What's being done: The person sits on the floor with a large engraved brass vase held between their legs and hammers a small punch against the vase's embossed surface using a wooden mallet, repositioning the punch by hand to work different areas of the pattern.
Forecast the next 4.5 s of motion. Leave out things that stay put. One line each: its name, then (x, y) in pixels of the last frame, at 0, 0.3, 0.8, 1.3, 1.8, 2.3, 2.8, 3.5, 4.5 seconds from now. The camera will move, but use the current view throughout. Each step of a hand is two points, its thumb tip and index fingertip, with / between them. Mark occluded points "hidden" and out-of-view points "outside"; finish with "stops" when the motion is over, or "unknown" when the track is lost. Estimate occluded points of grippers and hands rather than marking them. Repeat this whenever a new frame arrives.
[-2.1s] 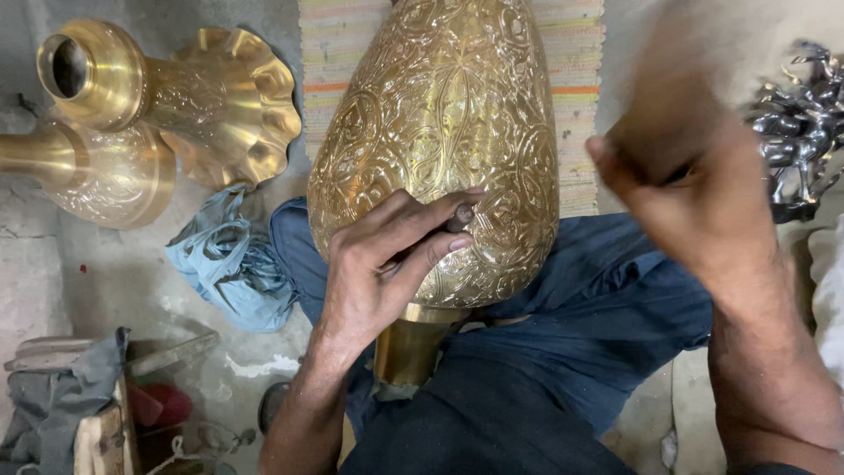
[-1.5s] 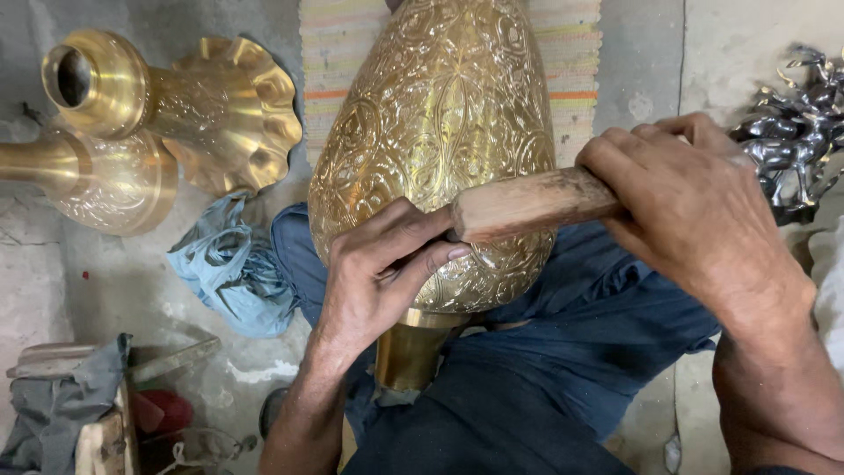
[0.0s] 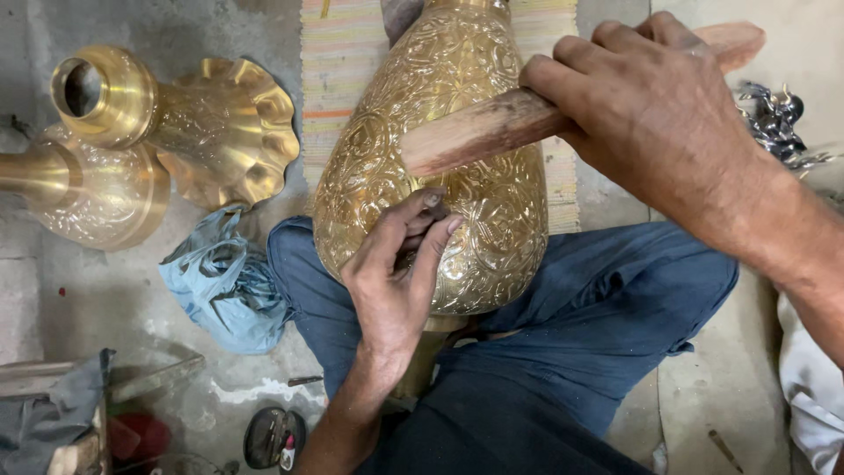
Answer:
wooden mallet stick: (574, 102) (564, 113) (568, 150) (600, 149) (644, 142) (626, 153) (572, 200) (578, 207) (545, 172)
small metal punch: (434, 210) (464, 202) (470, 200) (477, 203) (480, 203) (483, 206) (479, 215) (474, 219) (425, 220)
left hand: (451, 221)/(431, 189) (465, 230)/(459, 195) (471, 227)/(474, 193) (469, 233)/(473, 189) (469, 235)/(473, 190) (477, 234)/(481, 190) (476, 237)/(480, 197) (472, 238)/(480, 206) (443, 231)/(422, 207)
right hand: (553, 125)/(546, 84) (549, 134)/(530, 81) (572, 166)/(576, 129) (568, 170)/(597, 152) (574, 179)/(586, 172) (570, 192)/(583, 188) (586, 222)/(586, 187) (592, 221)/(593, 192) (548, 179)/(546, 150)

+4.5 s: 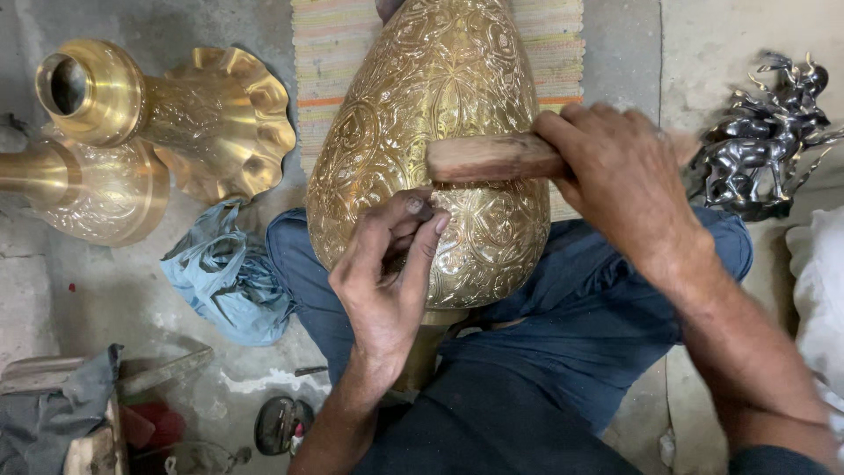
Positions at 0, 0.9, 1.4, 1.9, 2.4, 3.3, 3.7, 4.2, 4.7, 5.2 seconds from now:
wooden mallet stick: (547, 156) (568, 98) (551, 106) (554, 106) (552, 112) (569, 114) (578, 140) (555, 140) (529, 103) (551, 123)
small metal punch: (421, 211) (413, 210) (416, 203) (424, 201) (429, 200) (434, 201) (433, 211) (406, 229) (407, 235) hidden
left hand: (440, 222)/(417, 198) (430, 216)/(408, 197) (437, 218)/(415, 191) (441, 219)/(420, 186) (446, 222)/(425, 184) (447, 223)/(427, 183) (450, 225)/(430, 186) (427, 238)/(400, 220) (426, 238)/(396, 226) (423, 240)/(392, 222)
right hand: (551, 163)/(548, 133) (555, 116)/(561, 73) (549, 136)/(567, 89) (545, 149)/(566, 98) (558, 161)/(572, 114) (562, 146)/(582, 97) (593, 151)/(588, 112) (554, 146)/(546, 116) (540, 101)/(524, 67) (551, 108)/(531, 68)

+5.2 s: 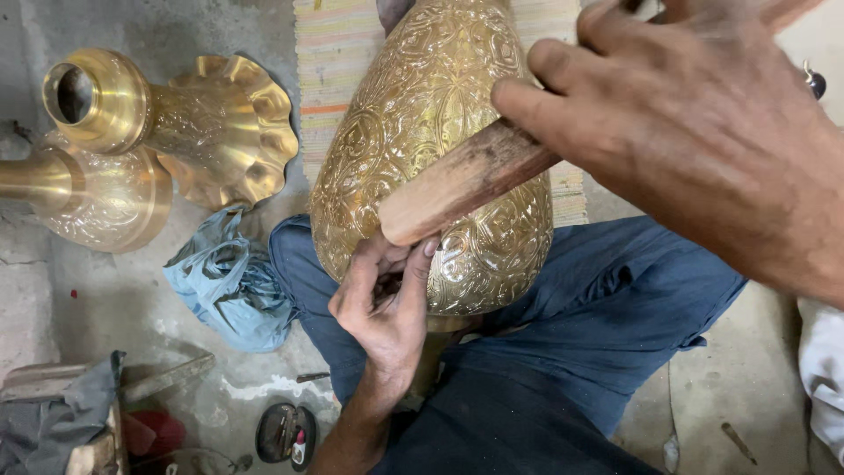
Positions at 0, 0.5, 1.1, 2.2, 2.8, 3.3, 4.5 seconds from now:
wooden mallet stick: (554, 132) (572, 133) (545, 130) (560, 157) (581, 160) (618, 233) (623, 168)
small metal punch: hidden hidden (413, 234) hidden (323, 247) (317, 174) (322, 214)
left hand: (426, 246)/(395, 229) (429, 244)/(396, 224) (431, 246)/(406, 223) (442, 249)/(423, 232) (344, 247)/(311, 229) (321, 164)/(331, 156) (340, 219)/(323, 209)
right hand: (554, 116)/(535, 78) (565, 136)/(544, 96) (549, 178)/(551, 118) (554, 179)/(559, 137) (585, 164)/(590, 148) (576, 210)/(586, 196) (583, 152)/(610, 155)

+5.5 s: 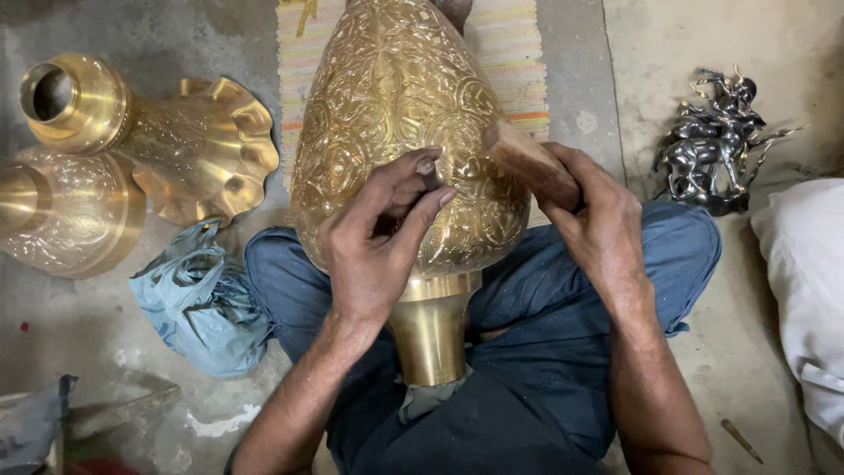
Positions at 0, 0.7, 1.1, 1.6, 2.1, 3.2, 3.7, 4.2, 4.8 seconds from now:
wooden mallet stick: (543, 172) (556, 89) (578, 103) (567, 107) (557, 95) (566, 93) (567, 130) (555, 127) (552, 91)
small metal punch: (427, 173) (426, 162) (431, 166) (432, 164) (433, 160) (438, 163) (439, 173) (430, 172) (413, 190)
left hand: (443, 199)/(424, 155) (437, 191)/(420, 151) (441, 187)/(426, 144) (440, 186)/(422, 145) (442, 186)/(427, 141) (445, 192)/(433, 147) (449, 193)/(435, 161) (436, 196)/(419, 159) (432, 210)/(407, 180)
right hand: (544, 200)/(553, 145) (535, 104)/(553, 61) (574, 114)/(584, 70) (563, 122)/(577, 80) (555, 129)/(583, 89) (551, 128)/(582, 91) (567, 134)/(586, 100) (562, 140)/(572, 109) (540, 109)/(561, 71)

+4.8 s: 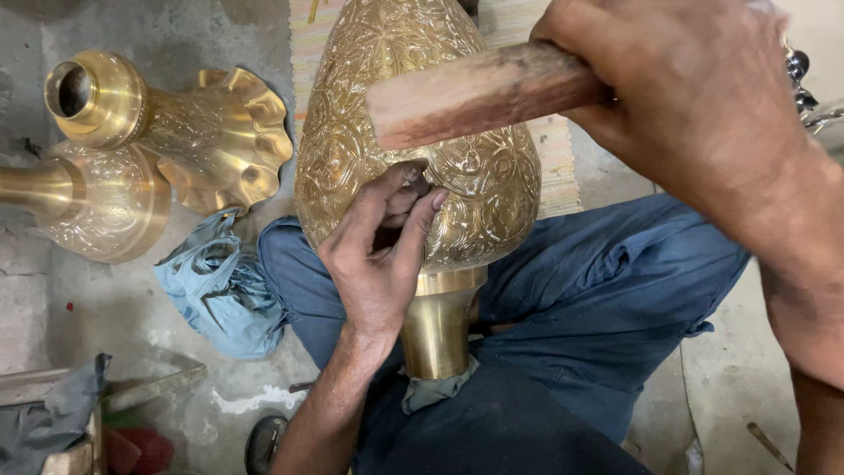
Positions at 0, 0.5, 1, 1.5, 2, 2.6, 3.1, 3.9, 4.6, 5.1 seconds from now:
wooden mallet stick: (561, 77) (563, 95) (560, 99) (573, 108) (576, 120) (555, 100) (546, 101) (558, 145) (571, 140) (596, 126)
small metal punch: (417, 182) (416, 184) (415, 186) hidden hidden (423, 182) (425, 182) (413, 206) (438, 189) (442, 187)
left hand: (436, 202)/(410, 172) (432, 201)/(408, 172) (431, 200)/(410, 177) (434, 198)/(410, 174) (438, 203)/(422, 183) (435, 206)/(417, 182) (437, 209)/(418, 169) (441, 210)/(424, 178) (444, 216)/(435, 167) (447, 214)/(437, 166)
right hand: (549, 95)/(570, 54) (559, 105)/(574, 68) (564, 112)/(571, 71) (575, 103)/(575, 73) (579, 127)/(583, 96) (551, 142)/(574, 97) (551, 146)/(572, 102) (563, 153)/(571, 127) (558, 160)/(578, 123) (559, 162)/(590, 126)

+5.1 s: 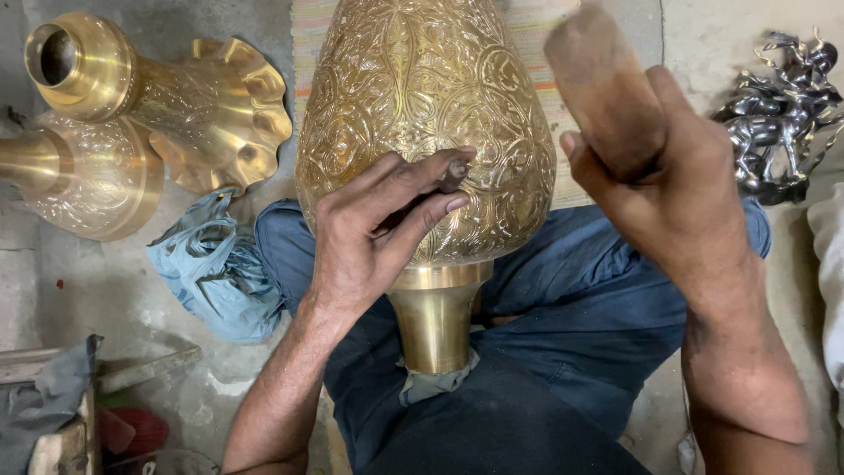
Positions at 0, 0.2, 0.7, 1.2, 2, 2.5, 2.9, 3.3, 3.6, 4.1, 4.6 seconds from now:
wooden mallet stick: (617, 116) (602, 135) (631, 123) (618, 132) (578, 178) (602, 185) (606, 197) (581, 190) (558, 161) (606, 119) (599, 151)
small metal punch: (452, 175) (453, 176) (458, 177) (459, 180) (464, 183) (467, 186) (469, 192) (449, 202) (437, 206) (435, 207) hidden
left hand: (456, 204)/(447, 153) (453, 204)/(447, 153) (454, 207)/(454, 156) (454, 211)/(457, 158) (456, 211)/(458, 168) (455, 215)/(464, 164) (455, 218)/(467, 171) (449, 218)/(452, 182) (452, 223)/(431, 186) (449, 223)/(426, 193) (440, 226)/(417, 207)
right hand: (574, 153)/(610, 115) (579, 151)/(610, 120) (569, 153)/(606, 119) (568, 170)/(608, 153) (597, 181)/(603, 162) (585, 187)/(606, 162) (594, 195)/(611, 166) (583, 200)/(596, 172) (559, 176)/(570, 137) (609, 118)/(610, 89) (604, 153)/(613, 117)

